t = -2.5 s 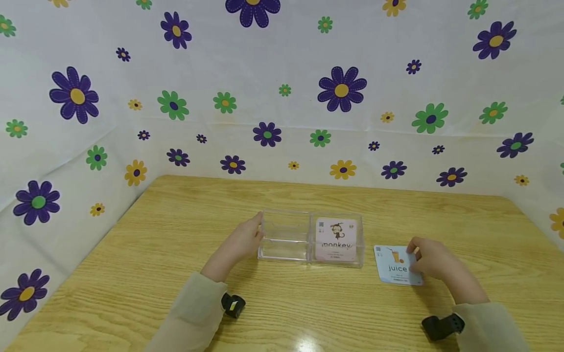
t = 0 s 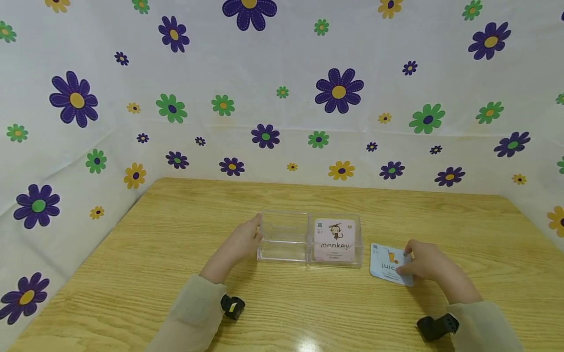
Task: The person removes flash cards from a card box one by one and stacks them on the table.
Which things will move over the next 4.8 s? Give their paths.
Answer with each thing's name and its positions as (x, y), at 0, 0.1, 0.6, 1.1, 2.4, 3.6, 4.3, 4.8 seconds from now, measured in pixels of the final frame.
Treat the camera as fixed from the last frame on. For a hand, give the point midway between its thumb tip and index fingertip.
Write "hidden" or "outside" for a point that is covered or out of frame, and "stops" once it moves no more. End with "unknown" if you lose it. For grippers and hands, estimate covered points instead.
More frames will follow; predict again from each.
right hand: (386, 258) (386, 258) (388, 248) (374, 238) (330, 221) (330, 227) (332, 224) (337, 219)

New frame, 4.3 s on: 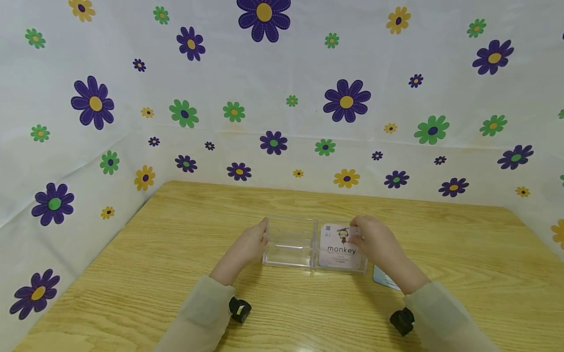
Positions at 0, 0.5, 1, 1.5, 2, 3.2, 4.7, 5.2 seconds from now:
pink monkey flash card: (341, 245) (345, 241) (345, 238) (346, 232) (364, 231) (398, 256) (398, 266) (398, 268)
right hand: (337, 230) (342, 225) (345, 220) (350, 216) (369, 217) (399, 239) (395, 248) (397, 251)

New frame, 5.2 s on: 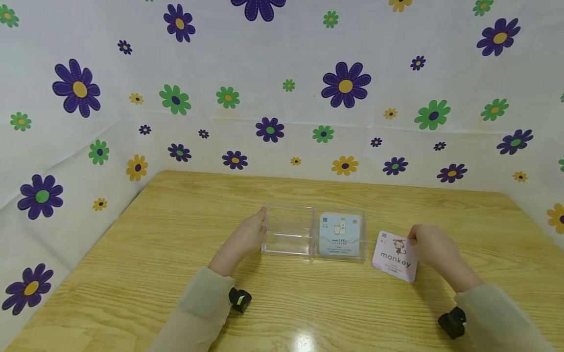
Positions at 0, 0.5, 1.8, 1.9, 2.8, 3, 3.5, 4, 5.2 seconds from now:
pink monkey flash card: (396, 256) (397, 258) (397, 261) (397, 261) (390, 269) stops
right hand: (395, 239) (395, 241) (394, 244) (394, 244) (395, 241) (395, 237) (380, 225) (355, 216) (331, 223)

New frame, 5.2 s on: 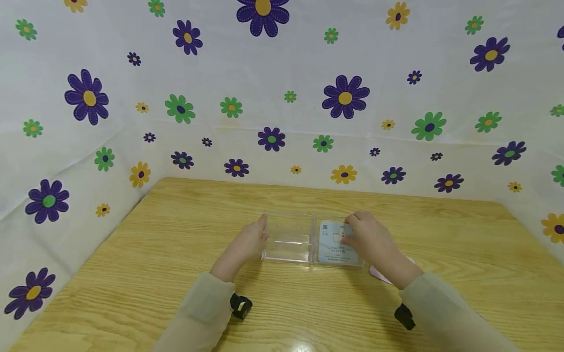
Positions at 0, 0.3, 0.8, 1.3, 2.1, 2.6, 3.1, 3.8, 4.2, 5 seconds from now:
light blue milk flash card: (338, 242) (339, 243) (340, 241) (342, 239) (345, 233) (356, 225) (383, 232) (393, 251) (395, 258) (394, 262)
right hand: (331, 230) (331, 230) (332, 228) (335, 223) (342, 214) (358, 209) (384, 217) (393, 233) (394, 239) (391, 242)

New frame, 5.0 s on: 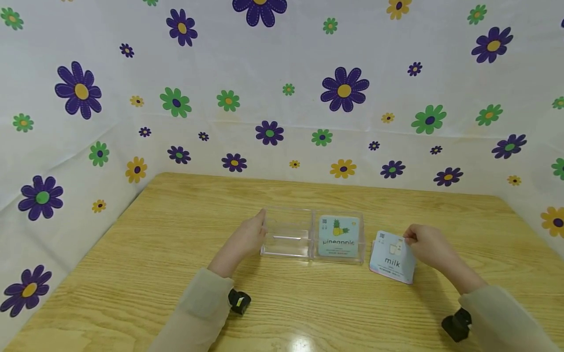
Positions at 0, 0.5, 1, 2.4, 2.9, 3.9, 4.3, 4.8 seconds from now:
light blue milk flash card: (393, 256) (391, 258) (392, 257) (390, 256) (389, 258) (390, 261) (389, 262) (385, 265)
right hand: (390, 237) (387, 239) (383, 237) (374, 234) (373, 234) (377, 248) (381, 251) (379, 243)

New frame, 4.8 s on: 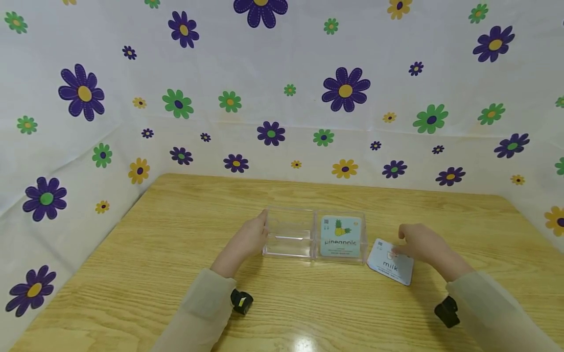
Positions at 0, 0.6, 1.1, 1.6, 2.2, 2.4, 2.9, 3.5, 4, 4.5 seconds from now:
teal pineapple flash card: (340, 237) (340, 237) (340, 237) (340, 237) (340, 238) (340, 237) (341, 237) (343, 234) (344, 229) (345, 225)
right hand: (381, 243) (366, 227) (349, 221) (338, 223) (336, 227) (335, 227) (337, 225) (339, 222) (344, 217) (349, 211)

